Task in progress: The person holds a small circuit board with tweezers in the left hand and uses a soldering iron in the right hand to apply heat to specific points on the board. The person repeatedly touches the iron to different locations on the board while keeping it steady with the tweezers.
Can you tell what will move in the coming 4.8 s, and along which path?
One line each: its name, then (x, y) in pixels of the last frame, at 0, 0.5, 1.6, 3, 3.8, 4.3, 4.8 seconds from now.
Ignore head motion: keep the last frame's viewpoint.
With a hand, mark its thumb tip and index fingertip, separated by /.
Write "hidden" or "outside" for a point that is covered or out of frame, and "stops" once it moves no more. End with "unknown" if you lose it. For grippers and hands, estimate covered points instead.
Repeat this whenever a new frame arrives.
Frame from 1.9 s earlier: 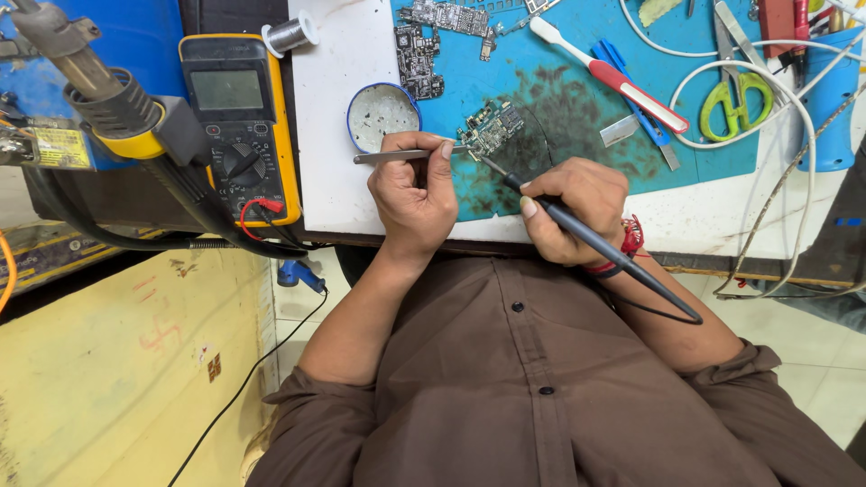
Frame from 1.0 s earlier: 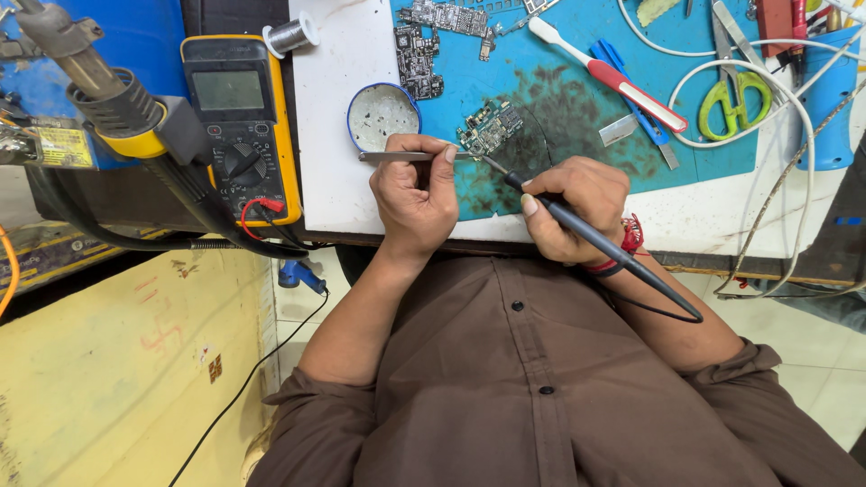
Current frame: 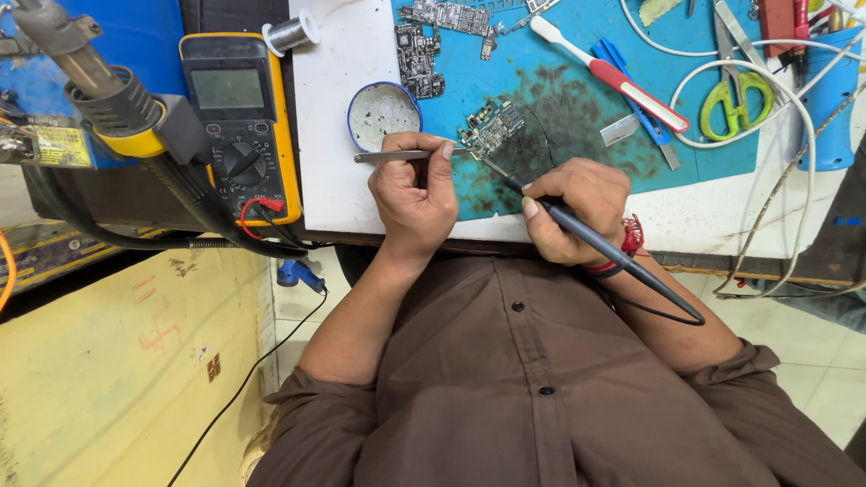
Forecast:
metal tweezers: (410, 154) (408, 160) (415, 161) (414, 163) (400, 167) (400, 175) (405, 179)
gray soldering iron: (579, 229) (576, 232) (584, 235) (583, 237) (524, 168) (624, 211) (591, 242)
left hand: (448, 146)/(437, 146) (446, 149)/(435, 152) (452, 153)/(441, 153) (453, 154)/(442, 154) (435, 156)/(422, 151) (437, 165)/(423, 161) (442, 170)/(431, 165)
right hand: (529, 198)/(535, 190) (526, 203)/(533, 196) (532, 203)/(539, 195) (536, 208)/(539, 200) (476, 175)/(508, 108) (600, 183)/(606, 167) (587, 236)/(563, 219)

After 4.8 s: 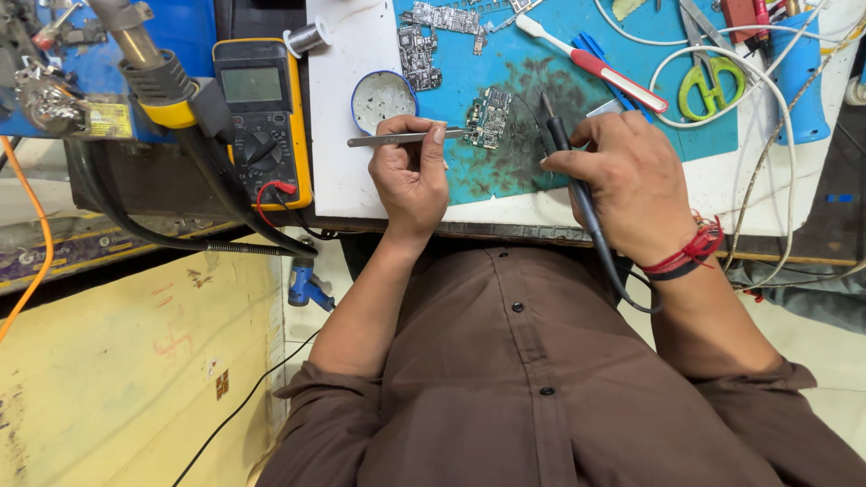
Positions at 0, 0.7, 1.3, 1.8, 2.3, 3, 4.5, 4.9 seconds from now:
metal tweezers: (406, 138) (408, 136) (412, 127) (419, 130) (430, 126) (434, 123) (428, 125) (427, 123)
gray soldering iron: (578, 187) (661, 161) (606, 207) (585, 156) (582, 153) (581, 160) (579, 160) (568, 146)
left hand: (439, 129)/(429, 125) (442, 128)/(431, 127) (445, 120)/(435, 116) (453, 122)/(441, 117) (465, 118)/(453, 113) (471, 114)/(463, 110) (463, 115)/(456, 111) (461, 115)/(453, 111)
right hand: (574, 183)/(550, 166) (634, 124)/(623, 139) (596, 195)/(578, 182) (554, 136)/(568, 109) (539, 128)/(548, 122) (537, 131)/(546, 133) (533, 135)/(542, 136) (535, 120)/(530, 100)

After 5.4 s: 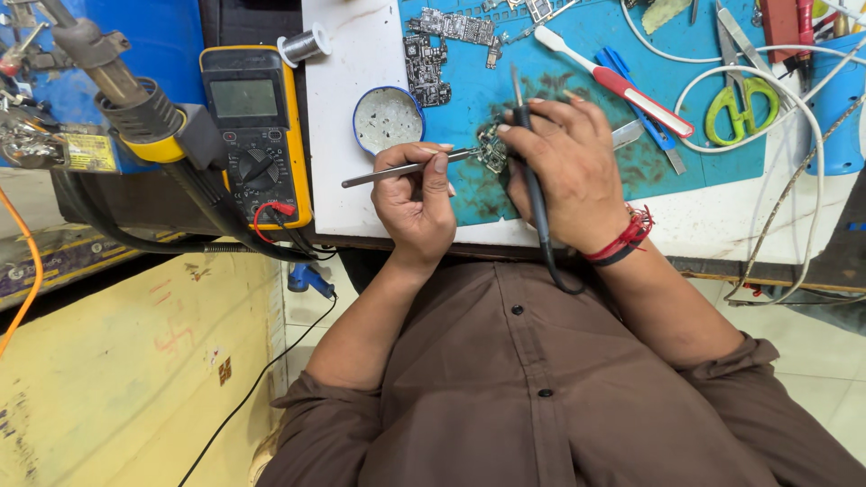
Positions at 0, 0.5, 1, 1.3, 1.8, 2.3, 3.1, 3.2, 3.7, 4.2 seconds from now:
metal tweezers: (409, 169) (419, 162) (428, 156) stops
gray soldering iron: (533, 183) (569, 185) (583, 219) (581, 220) (580, 220) (579, 219) (580, 222) (580, 222) (578, 222) (587, 221)
small green circuit board: (497, 146) (513, 140) stops
left hand: (442, 158)/(427, 154) (457, 153)/(444, 147) (466, 149)/(455, 145) stops
right hand: (520, 165)/(505, 128) (531, 174)/(563, 126) (535, 186)/(547, 182) (529, 187)/(543, 183) (529, 187)/(541, 183) (527, 186)/(539, 182) (527, 189)/(539, 183) (527, 189)/(537, 183) (526, 189)/(537, 184) (534, 184)/(543, 174)

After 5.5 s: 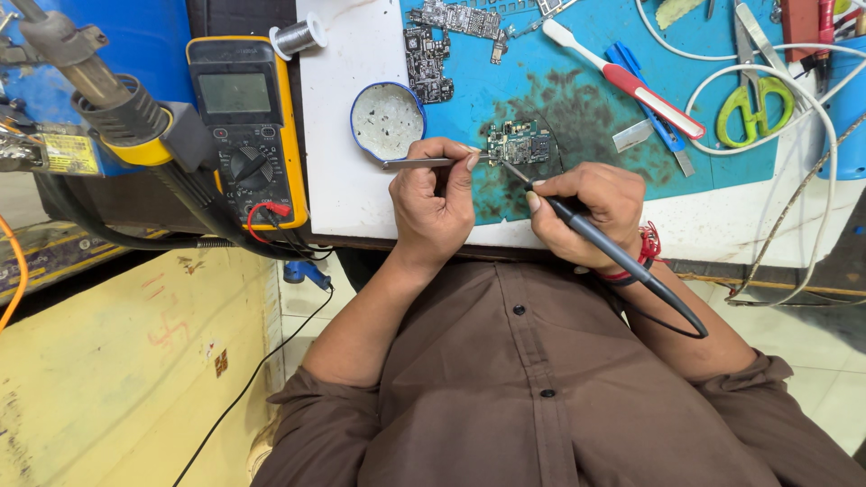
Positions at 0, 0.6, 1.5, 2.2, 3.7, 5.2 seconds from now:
gray soldering iron: (590, 231) (589, 231) (603, 216) (594, 227) stops
right hand: (534, 195)/(545, 190) (532, 195)/(543, 188) (539, 184)/(560, 167) (529, 192)/(546, 185) (526, 192)/(540, 185) (528, 192)/(539, 187)

